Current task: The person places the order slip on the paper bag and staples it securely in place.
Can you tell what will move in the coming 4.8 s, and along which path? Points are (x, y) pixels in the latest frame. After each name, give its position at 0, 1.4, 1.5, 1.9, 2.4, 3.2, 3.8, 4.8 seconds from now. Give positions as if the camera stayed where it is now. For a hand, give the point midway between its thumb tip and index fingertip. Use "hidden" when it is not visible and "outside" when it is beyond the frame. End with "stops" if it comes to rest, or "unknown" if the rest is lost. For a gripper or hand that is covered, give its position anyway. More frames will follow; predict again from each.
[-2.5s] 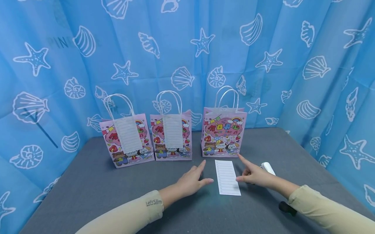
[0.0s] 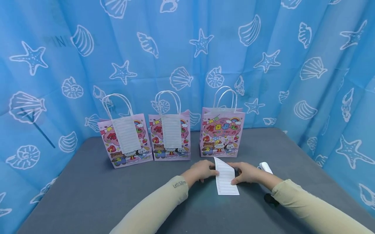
white lined order slip: (226, 177) (226, 157) (227, 155) (227, 146) (226, 144) (224, 134) (223, 130) (223, 130)
left hand: (221, 171) (224, 154) (224, 151) (223, 140) (223, 138) (219, 110) (220, 106) (221, 116)
right hand: (231, 174) (239, 144) (240, 141) (241, 134) (239, 130) (238, 122) (237, 119) (236, 113)

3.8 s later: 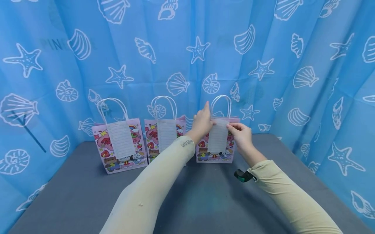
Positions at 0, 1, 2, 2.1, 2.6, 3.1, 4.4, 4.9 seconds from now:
small white stapler: (258, 177) (258, 177) (261, 178) (261, 177) (259, 178) (258, 172) (254, 152) (249, 145)
left hand: (215, 111) (217, 121) stops
right hand: (232, 124) (232, 118) (265, 168) (265, 171) (262, 176) (258, 171) (253, 152) (251, 144)

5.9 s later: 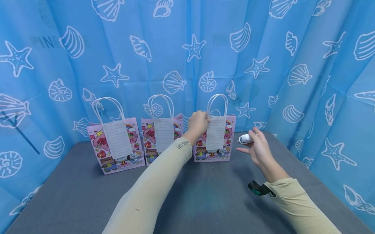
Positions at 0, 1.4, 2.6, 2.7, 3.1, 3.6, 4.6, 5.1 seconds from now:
small white stapler: (246, 138) (226, 114) (217, 115) stops
right hand: (257, 128) (228, 113) (216, 117) stops

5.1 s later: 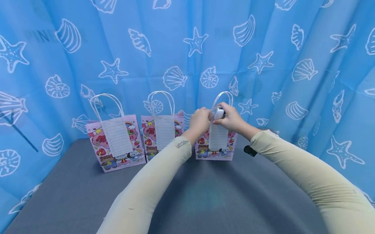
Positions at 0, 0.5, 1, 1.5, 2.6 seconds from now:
small white stapler: (219, 114) (239, 102) (258, 120) (264, 139) hidden
left hand: (214, 118) (215, 112) (203, 119) (184, 135) unknown
right hand: (218, 116) (238, 101) (255, 117) (265, 133) unknown

